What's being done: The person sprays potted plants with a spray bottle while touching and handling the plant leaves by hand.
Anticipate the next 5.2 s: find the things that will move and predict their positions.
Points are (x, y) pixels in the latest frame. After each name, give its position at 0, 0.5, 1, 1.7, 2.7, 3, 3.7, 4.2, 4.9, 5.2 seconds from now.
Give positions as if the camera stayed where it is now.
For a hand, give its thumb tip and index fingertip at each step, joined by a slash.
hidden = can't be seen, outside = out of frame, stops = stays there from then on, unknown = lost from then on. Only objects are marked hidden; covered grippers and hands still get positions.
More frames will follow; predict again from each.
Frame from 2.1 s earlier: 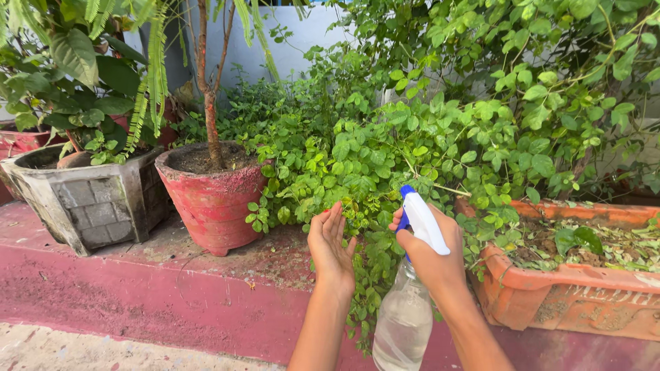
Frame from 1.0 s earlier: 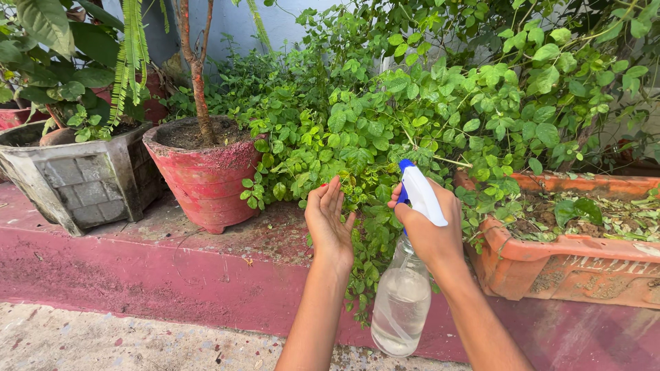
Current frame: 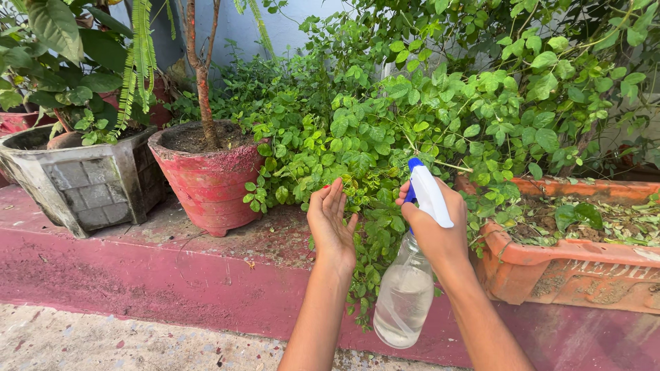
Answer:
clear spray bottle with white and blue trigger head: (410, 261) (413, 272) (406, 284) (398, 291) (394, 291) (386, 285) (377, 291) (377, 289) (413, 297) (437, 292)
left hand: (324, 188)/(339, 177) (323, 188)/(338, 177) (318, 191)/(329, 181) (337, 205)/(339, 203) (339, 206)/(344, 204) (335, 205)/(344, 204) (335, 210)/(338, 210) (335, 211)/(338, 210) (327, 208)/(337, 203) (334, 206)/(339, 201)
right hand: (407, 204)/(403, 190) (399, 214)/(401, 207) (381, 228)/(383, 220) (371, 238)/(374, 232) (369, 237)/(369, 230) (367, 239)/(362, 224) (361, 244)/(358, 233) (360, 243)/(358, 234) (386, 240)/(388, 235) (428, 246)/(419, 234)

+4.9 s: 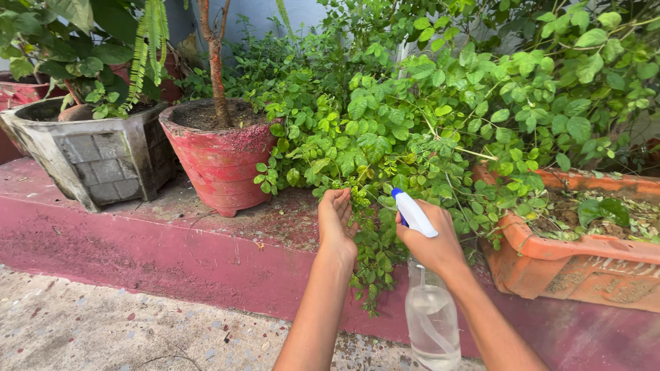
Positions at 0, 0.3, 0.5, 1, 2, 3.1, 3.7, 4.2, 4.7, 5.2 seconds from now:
clear spray bottle with white and blue trigger head: (426, 286) (452, 282) (483, 292) (540, 341) (520, 335) (496, 284) (481, 280) (487, 287) (485, 295) (484, 292)
left hand: (339, 190)/(348, 186) (347, 189)/(351, 184) (384, 199)/(371, 183) (406, 219)/(389, 193) (398, 270)/(397, 268) (409, 200)/(407, 194) (415, 200)/(410, 195) (411, 198)/(405, 198) (402, 197)/(400, 202) (397, 198)/(396, 205)
right hand: (400, 227)/(402, 221) (445, 234)/(435, 221) (474, 252)/(461, 234) (488, 300)/(481, 293) (481, 289)/(474, 277) (485, 237)/(468, 219) (462, 233)/(456, 221) (458, 242)/(458, 231) (450, 247)/(452, 240) (453, 247)/(456, 237)

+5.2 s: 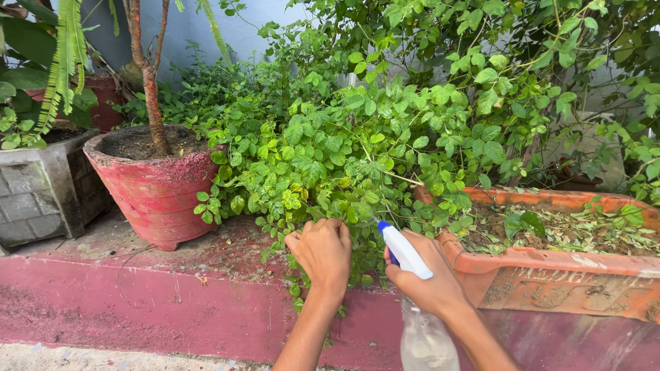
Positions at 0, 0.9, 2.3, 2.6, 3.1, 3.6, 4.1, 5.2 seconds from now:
clear spray bottle with white and blue trigger head: (420, 311) (424, 313) (425, 313) (424, 311) (425, 313) (425, 314) (436, 310) (433, 313)
left hand: (339, 223)/(339, 230) (335, 232)/(337, 230) (330, 233)/(332, 231) (329, 232)/(332, 231) (331, 231)/(333, 230) (330, 230)/(334, 231) (352, 252)/(359, 253) (343, 260)/(353, 257)
right hand: (389, 269)/(393, 259) (398, 277)/(394, 265) (396, 276)/(400, 268) (403, 273)/(404, 261) (399, 278)/(402, 267) (398, 276)/(404, 265) (424, 267)/(417, 254) (414, 264)/(417, 258)

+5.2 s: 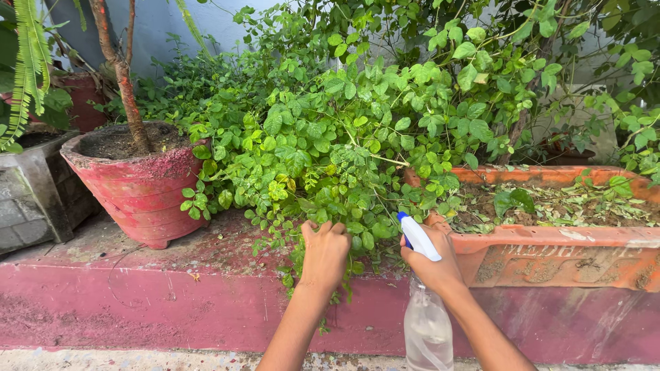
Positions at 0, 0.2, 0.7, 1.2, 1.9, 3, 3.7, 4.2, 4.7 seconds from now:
clear spray bottle with white and blue trigger head: (424, 298) (422, 298) (433, 313) (441, 318) (447, 319) (444, 308) (435, 308) stops
left hand: (333, 250)/(343, 247) (335, 247)/(344, 244) (343, 245)/(349, 243) (342, 245)/(347, 247) (344, 245)/(349, 247) (347, 244)/(351, 247) stops
right hand: (404, 250)/(407, 244) (407, 251)/(407, 244) (409, 261)/(411, 254) (414, 264)/(418, 259) (423, 264)/(428, 259) (431, 252)/(433, 245) (422, 254)/(425, 247) stops

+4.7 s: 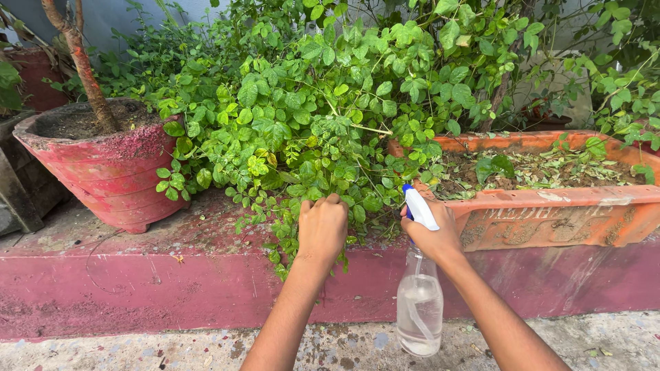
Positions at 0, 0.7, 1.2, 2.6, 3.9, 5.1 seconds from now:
clear spray bottle with white and blue trigger head: (420, 275) (420, 279) (415, 265) outside hidden hidden
left hand: (336, 215)/(339, 218) (334, 217)/(338, 218) (340, 214)/(339, 215) outside unknown
right hand: (404, 220)/(405, 213) (403, 220)/(403, 216) (399, 211)/(402, 207) outside unknown

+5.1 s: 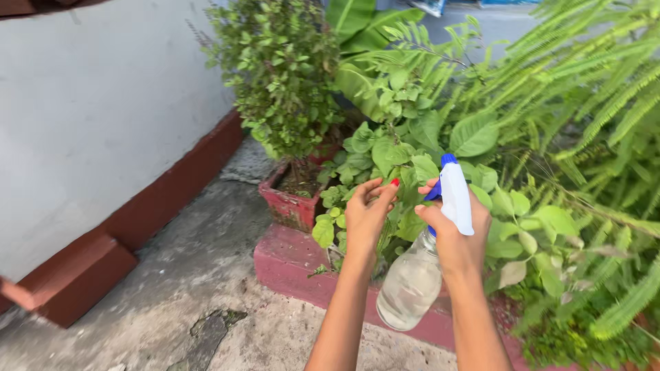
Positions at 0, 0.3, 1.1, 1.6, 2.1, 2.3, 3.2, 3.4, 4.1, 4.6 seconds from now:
clear spray bottle with white and blue trigger head: (424, 253) (422, 276) (430, 281) (427, 289) (446, 303) (464, 309) (510, 319) (511, 323) (513, 320) (468, 326)
left hand: (394, 186)/(381, 178) (410, 184)/(402, 177) (400, 187)/(400, 164) (401, 189)/(393, 169) (416, 203)/(402, 192) (413, 200)/(408, 184) (404, 190)/(401, 172) (400, 192)/(397, 174) (406, 186)/(402, 172) (411, 198)/(410, 181)
right hand: (423, 207)/(428, 185) (414, 224)/(412, 218) (430, 241)/(428, 231) (425, 244)/(425, 236) (438, 257)/(440, 249) (454, 262)/(453, 250) (496, 272)/(497, 264) (503, 276)/(503, 263) (503, 264)/(505, 258) (454, 276)/(455, 269)

